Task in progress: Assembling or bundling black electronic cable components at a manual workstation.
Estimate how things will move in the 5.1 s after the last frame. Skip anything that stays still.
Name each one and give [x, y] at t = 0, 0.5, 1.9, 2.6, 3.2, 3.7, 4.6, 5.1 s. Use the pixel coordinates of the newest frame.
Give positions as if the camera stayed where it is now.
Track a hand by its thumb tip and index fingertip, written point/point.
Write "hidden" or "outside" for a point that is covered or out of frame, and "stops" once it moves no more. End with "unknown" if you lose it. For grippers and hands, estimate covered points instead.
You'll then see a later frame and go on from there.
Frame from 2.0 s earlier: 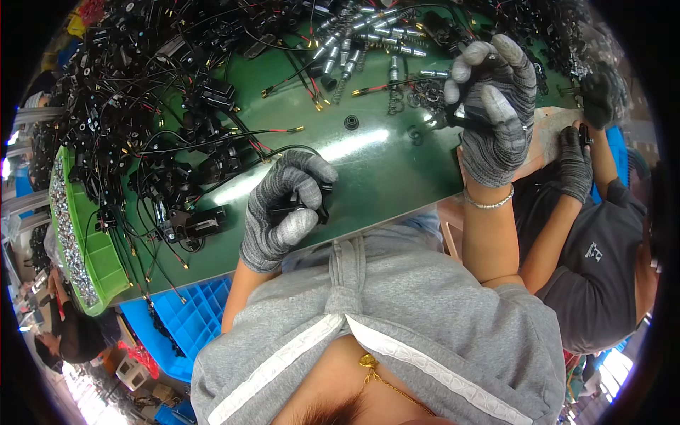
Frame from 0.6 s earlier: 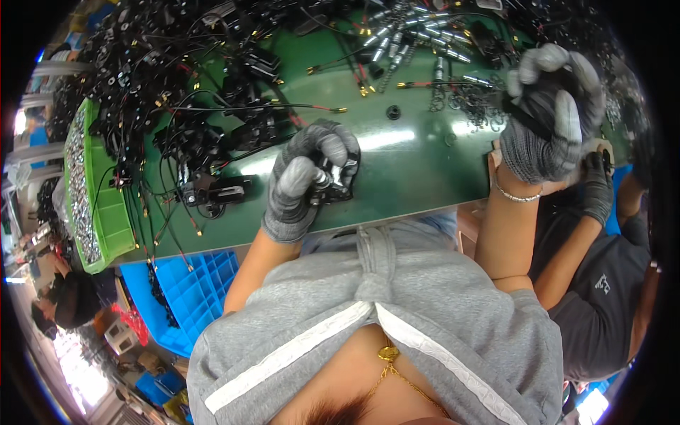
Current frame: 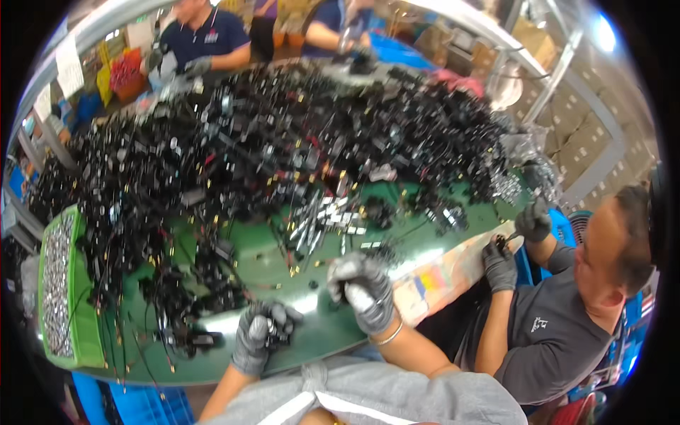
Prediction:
black-handled circlip pliers: [346, 293] [344, 287] [312, 314] [282, 322] [294, 319] [313, 299] [333, 326] [347, 305]
black brake housing with cable: [276, 331] [280, 327] [288, 326] [297, 321] [304, 325] [299, 324] [296, 325] [303, 325]
small black rubber cap: [313, 285] [313, 285] [313, 285] [313, 285] [313, 285] [313, 285] [295, 322] [308, 323]
left hand: [259, 324]/[280, 321] [275, 319]/[283, 315] [315, 340]/[291, 312] [319, 324]/[294, 296] [328, 333]/[296, 295] [322, 331]/[303, 308] [322, 333]/[297, 304] [331, 334]/[302, 307]
right hand: [349, 290]/[339, 276] [342, 284]/[333, 266] [377, 269]/[326, 238] [310, 295]/[264, 260] [322, 289]/[282, 248] [362, 277]/[314, 220] [303, 325]/[300, 309] [402, 275]/[400, 230]

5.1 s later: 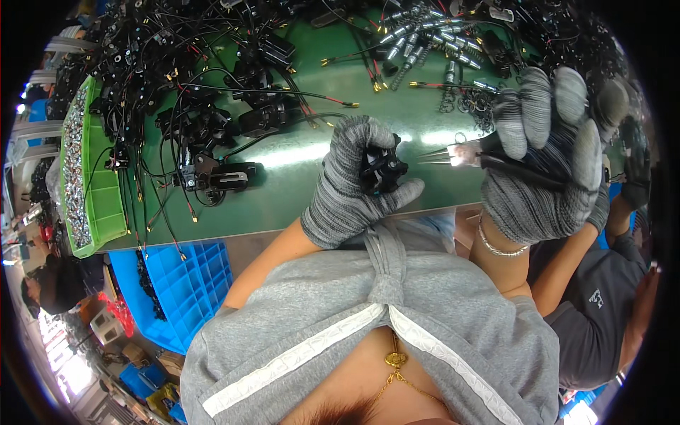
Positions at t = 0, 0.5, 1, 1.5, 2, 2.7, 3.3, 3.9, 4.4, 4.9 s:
black-handled circlip pliers: [491, 156] [463, 156] [450, 150] [512, 120] hidden hidden hidden [520, 72] [478, 101] [506, 117]
black brake housing with cable: [382, 168] [386, 183] [379, 183] [369, 150] [428, 67] hidden hidden hidden hidden hidden
black brake housing with cable: [268, 117] [268, 117] [268, 117] [268, 117] [268, 117] [268, 117] [310, 128] [359, 129] [369, 136] [354, 130]
silver piston with spring: hidden hidden hidden hidden hidden hidden hidden [467, 34] [405, 102] [340, 108]
left hand: [417, 192]/[388, 141] [421, 199]/[394, 160] [408, 191]/[387, 167] [387, 180]/[354, 116] [267, 96]/[325, 35] [269, 153]/[253, 113] [320, 148]/[291, 106] [382, 163]/[355, 99] [387, 174]/[365, 109] [366, 171]/[347, 85]
right hand: [594, 150]/[617, 82] [560, 134]/[543, 36] [551, 147]/[529, 14] [490, 150]/[499, 70] [389, 95]/[408, 24] outside [439, 72]/[466, 75] [473, 42]/[475, 20] [422, 105]/[441, 69] [526, 106]/[545, 39]

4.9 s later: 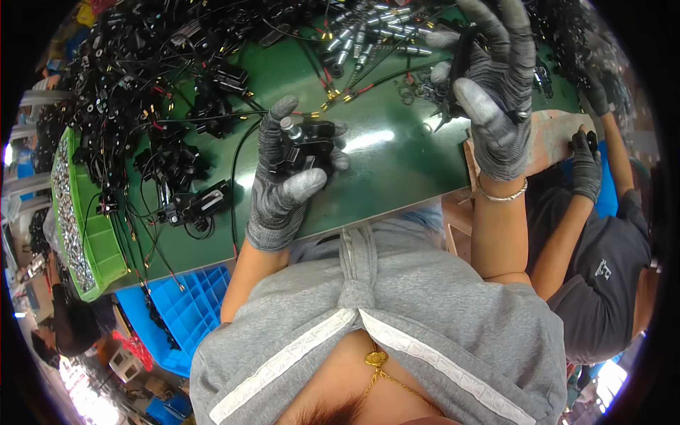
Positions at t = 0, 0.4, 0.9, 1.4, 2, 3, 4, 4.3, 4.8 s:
black-handled circlip pliers: [457, 101] [465, 119] [465, 113] [466, 107] [446, 113] [353, 137] [284, 178] [307, 164] [399, 159]
black brake housing with cable: [306, 147] [312, 167] [320, 165] [326, 164] [322, 162] [316, 170] [331, 165] [320, 171] [328, 177]
silver piston with spring: [290, 127] [292, 154] [308, 162] [314, 156] [320, 150] [319, 169] [340, 162] [329, 168] [334, 175]
left hand: [325, 185]/[296, 102] [292, 181]/[298, 133] [281, 177]/[309, 159] [315, 168]/[318, 157] [317, 164]/[316, 129] [281, 157]/[312, 126] [292, 135]/[328, 117] [281, 156]/[329, 129] [292, 153]/[326, 125]
right hand: [473, 84]/[487, 5] [489, 103]/[502, 39] [481, 91]/[495, 31] [495, 62]/[518, 55] [476, 92]/[494, 44] unknown

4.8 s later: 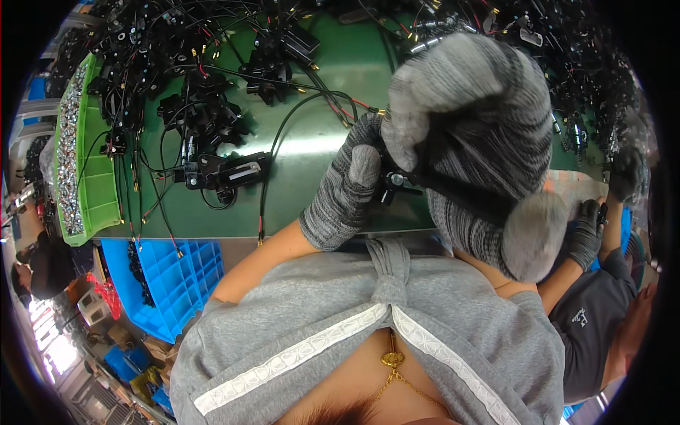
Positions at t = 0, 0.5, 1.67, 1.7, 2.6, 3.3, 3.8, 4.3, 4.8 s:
black-handled circlip pliers: [441, 178] [457, 188] hidden hidden [562, 110] [466, 76] [449, 183] [490, 191] [482, 196]
silver piston with spring: [396, 180] [410, 179] hidden hidden [403, 164] [396, 177] hidden hidden hidden
left hand: [369, 144]/[399, 126] [396, 150]/[419, 128] [384, 158]/[405, 135] [383, 159]/[405, 134] [404, 188]/[404, 145] [368, 155]/[395, 130] [375, 151]/[394, 128] [387, 152]/[402, 135] [395, 148]/[402, 134]
right hand: [627, 155]/[612, 119] [637, 196]/[625, 147] [522, 205]/[493, 121] [524, 209]/[498, 120] [561, 103]/[567, 90] [443, 85]/[450, 67] [420, 183]/[416, 171] unknown

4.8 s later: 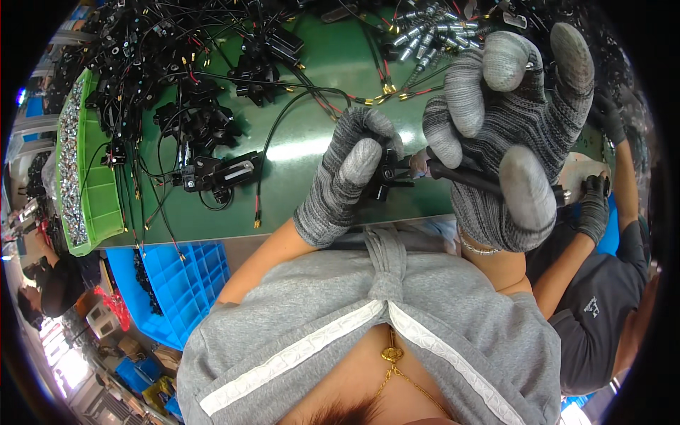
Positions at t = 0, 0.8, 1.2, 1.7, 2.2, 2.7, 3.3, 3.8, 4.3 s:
black-handled circlip pliers: [452, 170] [483, 170] [603, 202] [590, 181] [570, 168] [484, 83] [524, 145] [416, 164] [372, 126]
black brake housing with cable: [257, 79] [257, 79] [257, 79] [257, 79] [255, 68] [234, 71] [308, 91] [333, 101] [340, 98]
silver piston with spring: hidden hidden hidden hidden hidden hidden [479, 116] [363, 137] hidden
left hand: [374, 139]/[381, 125] [399, 152]/[395, 130] unknown
right hand: [516, 209]/[572, 29] [520, 207]/[586, 69] unknown

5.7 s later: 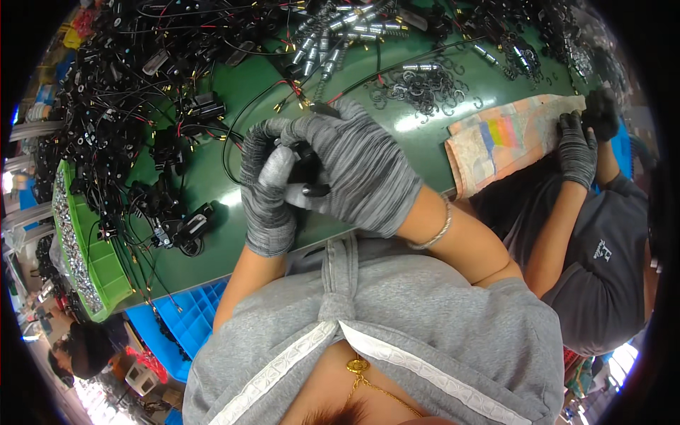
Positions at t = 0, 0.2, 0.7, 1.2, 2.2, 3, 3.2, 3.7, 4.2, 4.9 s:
black-handled circlip pliers: [316, 183] [432, 76] [414, 76] [410, 75] [424, 107] [438, 103] [433, 100] [424, 108] [383, 127] [380, 138]
black brake housing with cable: [303, 167] [304, 156] [302, 159] [303, 163] [308, 164] [309, 164] [309, 164] [310, 163] [314, 162] [314, 158]
small black circlip: hidden hidden hidden hidden [397, 127] [397, 127] [399, 125] [398, 126] [359, 142] [354, 147]
left hand: [284, 155]/[286, 124] [294, 146]/[292, 124] [288, 148]/[295, 129] [292, 152]/[302, 134] [293, 152]/[303, 131] [295, 154]/[302, 133] [295, 152]/[301, 131] [291, 152]/[302, 131] [312, 156]/[306, 134] [313, 150]/[312, 135]
right hand: [294, 182]/[287, 125] [403, 89]/[419, 10] [414, 42]/outside [413, 46]/outside [432, 83]/[445, 10] [457, 79]/[471, 16] [446, 66]/[469, 15] [433, 82]/[454, 39] [383, 103]/[385, 30] [426, 152]/[373, 50]

